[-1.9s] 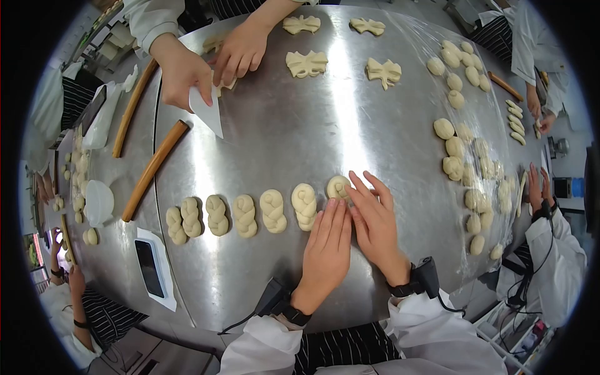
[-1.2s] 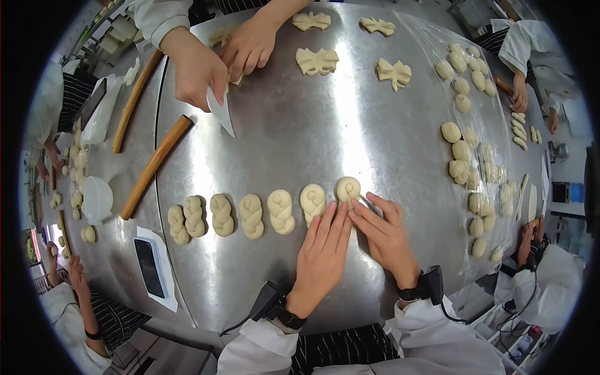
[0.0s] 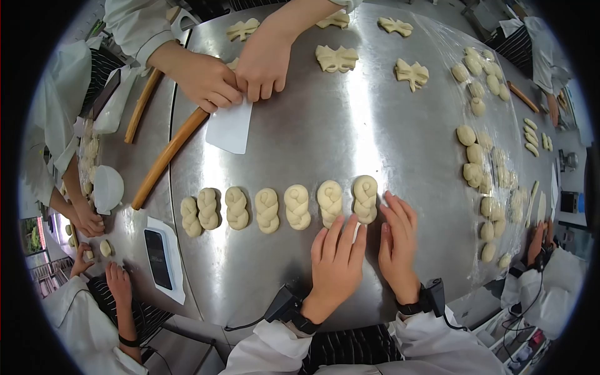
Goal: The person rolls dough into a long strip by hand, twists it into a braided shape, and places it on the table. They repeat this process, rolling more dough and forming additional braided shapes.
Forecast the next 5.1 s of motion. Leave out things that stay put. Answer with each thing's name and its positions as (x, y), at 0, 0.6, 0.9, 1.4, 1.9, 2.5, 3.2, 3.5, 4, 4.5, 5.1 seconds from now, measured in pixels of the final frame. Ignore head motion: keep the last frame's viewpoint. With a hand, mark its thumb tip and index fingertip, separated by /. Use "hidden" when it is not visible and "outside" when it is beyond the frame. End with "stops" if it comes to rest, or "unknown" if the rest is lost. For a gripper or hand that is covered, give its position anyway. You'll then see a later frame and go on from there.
left hand: (352, 248)/(358, 226) (324, 248)/(327, 225) (323, 238)/(331, 214) (319, 232)/(327, 211) (320, 228)/(334, 203) (307, 250)/(317, 234) (288, 240)/(298, 217) (285, 242)/(295, 218) (283, 233)/(292, 206) (287, 222)/(299, 195) (291, 233)/(292, 207)
right hand: (383, 226)/(379, 206) (353, 237)/(337, 218) (352, 233)/(339, 214) (354, 236)/(339, 219) (358, 225)/(347, 205) (347, 219)/(331, 198) (327, 241)/(308, 225) (324, 236)/(305, 214) (317, 237)/(304, 215) (310, 237)/(306, 217) (314, 214)/(296, 192)

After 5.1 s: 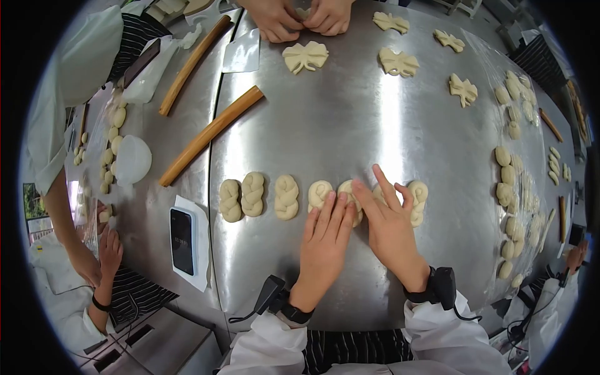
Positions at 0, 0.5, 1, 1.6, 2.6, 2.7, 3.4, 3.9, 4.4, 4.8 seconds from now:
left hand: (342, 230)/(348, 203) (318, 241)/(322, 216) (313, 228)/(317, 201) (300, 246)/(309, 222) (300, 228)/(298, 197) (299, 225)/(292, 193) (291, 213)/(290, 185) (299, 229)/(285, 192) (279, 219)/(257, 181) (279, 216)/(257, 178)
right hand: (370, 213)/(357, 189) (350, 227)/(335, 206) (341, 219)/(327, 199) (348, 228)/(333, 207) (326, 224)/(314, 207) (317, 221)/(305, 203) (340, 219)/(329, 205) (326, 229)/(316, 218) (316, 231)/(306, 220) (318, 235)/(309, 225)

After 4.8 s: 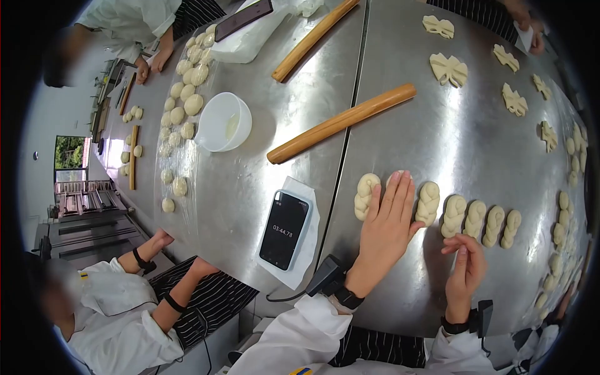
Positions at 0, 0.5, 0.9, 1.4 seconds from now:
left hand: (419, 222)/(410, 181) (360, 228)/(343, 193) (377, 213)/(366, 180) (373, 208)/(367, 183)
right hand: (463, 247)/(456, 236) (464, 251)/(457, 240) (465, 252)/(458, 243) (449, 252)/(444, 243)

